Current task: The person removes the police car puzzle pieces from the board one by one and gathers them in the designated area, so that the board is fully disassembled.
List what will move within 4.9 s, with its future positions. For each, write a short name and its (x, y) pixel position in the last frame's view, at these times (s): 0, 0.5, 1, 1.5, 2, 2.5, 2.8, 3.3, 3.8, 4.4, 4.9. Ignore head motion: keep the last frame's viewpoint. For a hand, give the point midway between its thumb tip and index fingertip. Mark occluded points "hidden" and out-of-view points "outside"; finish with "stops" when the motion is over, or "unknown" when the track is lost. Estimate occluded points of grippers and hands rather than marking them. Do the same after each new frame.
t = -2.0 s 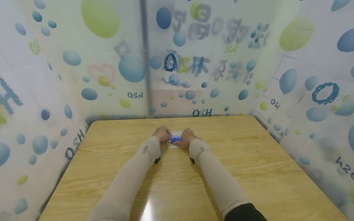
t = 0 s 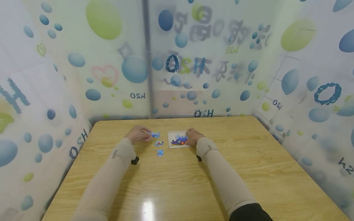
left hand: (148, 134) (142, 134) (141, 134) (142, 134) (142, 135) (142, 135) (142, 135) (144, 132) (158, 133) (172, 136) (174, 138)

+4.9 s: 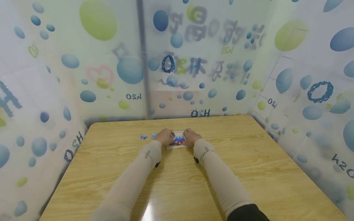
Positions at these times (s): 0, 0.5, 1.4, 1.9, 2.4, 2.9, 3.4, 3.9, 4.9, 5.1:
blue puzzle piece with car window: (177, 139) (177, 139) (177, 138) (176, 136) (171, 135) (163, 136) (156, 137) (150, 139) (144, 143) (144, 144)
left hand: (171, 139) (171, 140) (172, 139) (173, 137) (168, 137) (159, 136) (151, 137) (144, 138) (139, 143) (139, 144)

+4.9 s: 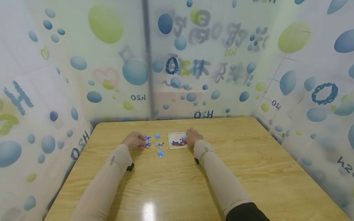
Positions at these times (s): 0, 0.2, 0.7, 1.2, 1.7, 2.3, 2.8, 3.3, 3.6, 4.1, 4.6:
left hand: (143, 143) (142, 144) (141, 145) (141, 145) (139, 146) (146, 141) (170, 138) (178, 138) stops

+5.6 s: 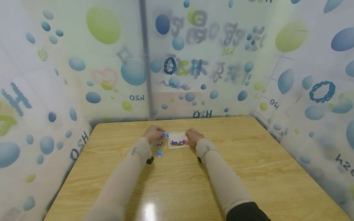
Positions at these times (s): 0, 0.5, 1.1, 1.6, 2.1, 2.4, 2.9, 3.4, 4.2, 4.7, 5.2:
bright blue puzzle piece: (166, 134) (155, 135) (145, 137) (143, 146) (146, 154) stops
left hand: (161, 132) (149, 131) (139, 136) (138, 145) (142, 153) (141, 154) (141, 155) (146, 147) (168, 142) (171, 142) (172, 143)

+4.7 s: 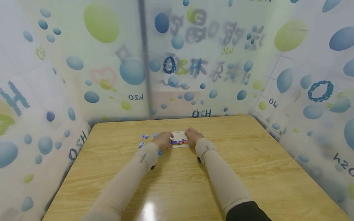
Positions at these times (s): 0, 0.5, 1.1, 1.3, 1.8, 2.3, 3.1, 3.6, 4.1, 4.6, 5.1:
dark purple corner puzzle piece: (173, 143) (173, 143) (173, 141) (173, 141) (173, 142) (174, 142) (169, 139) (158, 138) (145, 135) (134, 137) (130, 137)
left hand: (170, 142) (171, 143) (170, 142) (169, 141) (169, 141) (169, 142) (167, 138) (156, 135) (141, 133) (130, 136) (125, 135)

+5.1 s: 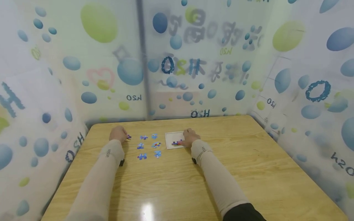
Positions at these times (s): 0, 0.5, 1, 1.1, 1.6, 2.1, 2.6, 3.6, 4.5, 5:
puzzle piece with red wheel: (176, 144) (176, 144) (176, 144) (176, 144) (176, 144) (178, 144) (179, 143) (166, 139) (137, 139) (130, 143)
left hand: (124, 136) (124, 135) (149, 135) (157, 139) (171, 145) (173, 145) (175, 144) (160, 138) (132, 138) (125, 142)

